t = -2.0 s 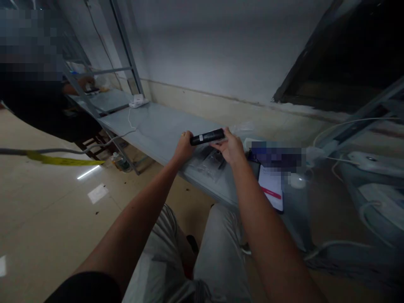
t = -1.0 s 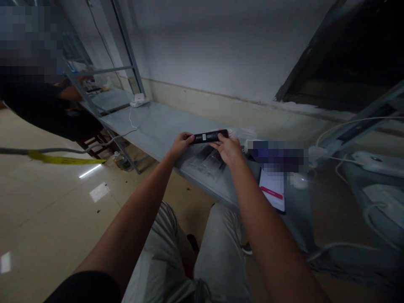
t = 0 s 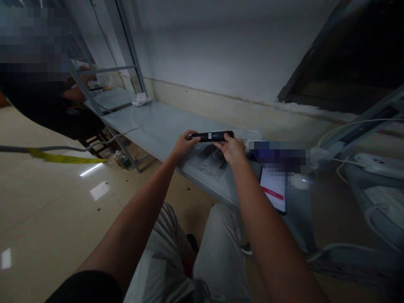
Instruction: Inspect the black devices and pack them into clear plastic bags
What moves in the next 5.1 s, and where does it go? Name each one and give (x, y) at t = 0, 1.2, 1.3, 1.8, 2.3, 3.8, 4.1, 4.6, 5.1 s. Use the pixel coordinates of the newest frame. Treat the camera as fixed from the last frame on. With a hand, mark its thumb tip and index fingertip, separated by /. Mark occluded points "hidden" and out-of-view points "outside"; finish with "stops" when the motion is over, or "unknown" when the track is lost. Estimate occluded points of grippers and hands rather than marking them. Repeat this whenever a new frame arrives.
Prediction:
black remote control: (213, 136) (213, 136) (214, 136) (214, 136) (213, 136) (186, 132) stops
clear plastic bag: (245, 136) (245, 138) (246, 137) (247, 135) (247, 135) (237, 133) stops
black battery cover: (196, 136) (188, 127) (192, 131) (195, 136) (199, 137) hidden hidden hidden hidden
left hand: (200, 139)/(198, 135) (186, 127)/(190, 133) (193, 133)/(191, 132) (200, 141)/(197, 133) (192, 132)/(196, 133) (172, 131)/(172, 130) stops
right hand: (224, 134)/(226, 132) (226, 134)/(228, 133) (226, 134)/(228, 132) (224, 134)/(227, 131) (224, 134)/(228, 131) (241, 128)/(232, 124) (239, 128)/(232, 125) (227, 131)/(230, 125) (228, 135)/(232, 127)

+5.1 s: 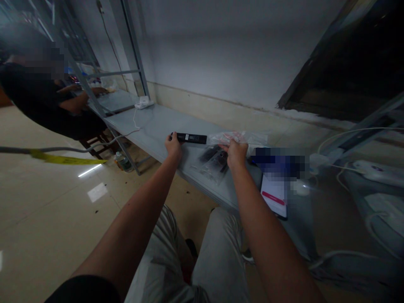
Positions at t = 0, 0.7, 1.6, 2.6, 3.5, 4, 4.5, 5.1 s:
black remote control: (189, 138) (189, 139) (190, 139) (191, 141) (199, 138) (203, 134) (208, 134) (211, 136)
clear plastic bag: (237, 139) (237, 138) (238, 140) (240, 140) (233, 138) (232, 136) (237, 134) (229, 135)
left hand: (174, 132)/(176, 133) (176, 132)/(176, 132) (177, 131)/(177, 133) (180, 130)/(180, 134) (184, 133)/(184, 134) (189, 131)/(189, 132) (192, 133)/(194, 132) (195, 134)/(194, 136)
right hand: (230, 139)/(234, 132) (228, 138)/(232, 133) (226, 137)/(233, 135) (226, 138)/(233, 135) (220, 137)/(229, 132) (217, 137)/(226, 132) (218, 135)/(224, 131) (220, 133)/(224, 131)

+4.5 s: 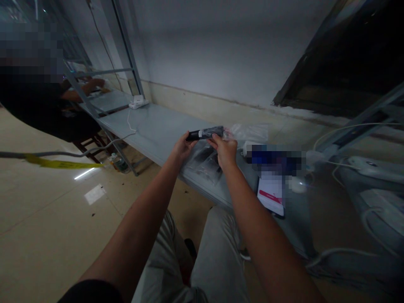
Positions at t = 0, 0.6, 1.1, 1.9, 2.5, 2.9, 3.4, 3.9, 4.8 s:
black remote control: (204, 133) (206, 136) (214, 134) (218, 135) (225, 133) (225, 132) (226, 134) (226, 134) (192, 136)
clear plastic bag: (233, 133) (224, 134) (225, 132) (223, 134) (223, 135) (222, 133) (220, 134) (220, 135) (192, 137)
left hand: (188, 133)/(190, 132) (190, 133)/(189, 135) (196, 134)/(197, 136) (196, 136)/(196, 137) (198, 134)/(198, 136) (199, 136)/(200, 138) (191, 134)/(191, 137) unknown
right hand: (213, 134)/(220, 130) (216, 132)/(220, 130) (210, 133)/(212, 134) (212, 133)/(215, 133) (217, 131)/(220, 133) (215, 132)/(218, 133) (231, 130)/(227, 132) (231, 131)/(227, 133) (230, 137)/(227, 136)

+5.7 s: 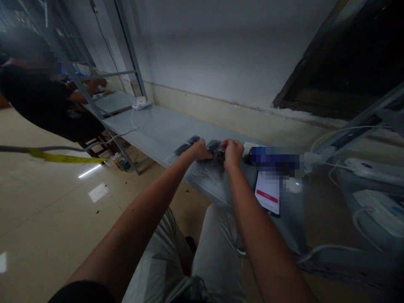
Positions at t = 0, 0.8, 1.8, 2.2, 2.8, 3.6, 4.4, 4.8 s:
black remote control: (210, 148) (220, 142) (210, 144) (210, 144) (182, 132) (211, 144) stops
clear plastic bag: (209, 151) (222, 139) (226, 131) (226, 129) (239, 126) (239, 139) stops
left hand: (210, 157)/(207, 146) (215, 153)/(219, 138) (205, 154)/(201, 148) (205, 154)/(201, 149) (192, 141)/(187, 142) (210, 156)/(199, 145) (202, 145)/(197, 146) (199, 146)/(195, 148)
right hand: (228, 142)/(225, 141) (236, 128)/(229, 127) (247, 112)/(236, 110) (222, 125)/(217, 130) (252, 118)/(241, 118) (235, 134)/(229, 133) (224, 139)/(225, 138) (222, 141)/(224, 140)

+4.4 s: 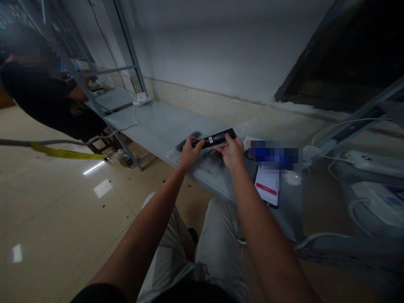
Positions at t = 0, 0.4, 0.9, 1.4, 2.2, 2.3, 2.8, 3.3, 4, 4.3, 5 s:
black battery cover: (200, 143) (199, 144) (201, 144) (189, 134) (187, 136) (191, 134) (196, 142) (197, 142) (200, 143) stops
left hand: (203, 140)/(198, 141) (200, 141)/(196, 143) (207, 149)/(202, 140) (185, 133)/(194, 139) (184, 134)/(193, 139) (190, 136)/(193, 139) (201, 146)/(198, 139) (202, 146)/(199, 139) (207, 148)/(203, 140) (197, 139)/(200, 144) (196, 139)/(193, 147)

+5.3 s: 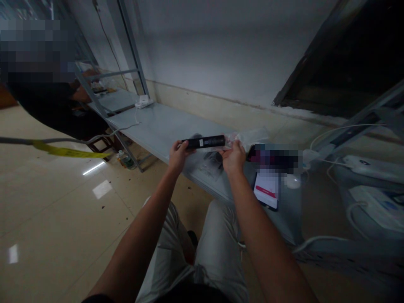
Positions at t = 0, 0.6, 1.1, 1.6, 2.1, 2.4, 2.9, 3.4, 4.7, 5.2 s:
black remote control: (203, 142) (182, 146) (195, 145) (206, 143) (223, 138) (229, 134) (226, 138) (217, 135) (197, 140) (195, 143)
clear plastic bag: (241, 140) (234, 140) (224, 141) (221, 142) (223, 138) (225, 137) (222, 141) (215, 137) (196, 142) (193, 146)
left hand: (187, 141)/(183, 145) (168, 144)/(167, 148) (181, 143)/(174, 147) (189, 143)/(190, 147) (200, 143)/(200, 146) (204, 143)/(204, 145) (196, 147)/(197, 151) (206, 145)/(200, 134) (197, 145)/(197, 137) (211, 153)/(218, 151)
right hand: (236, 138)/(232, 135) (239, 138)/(234, 134) (223, 140)/(225, 135) (217, 141)/(221, 137) (213, 142)/(215, 140) (211, 143)/(212, 138) (225, 135)/(225, 136) (216, 133)/(215, 135) (217, 153)/(213, 152) (218, 152)/(214, 149)

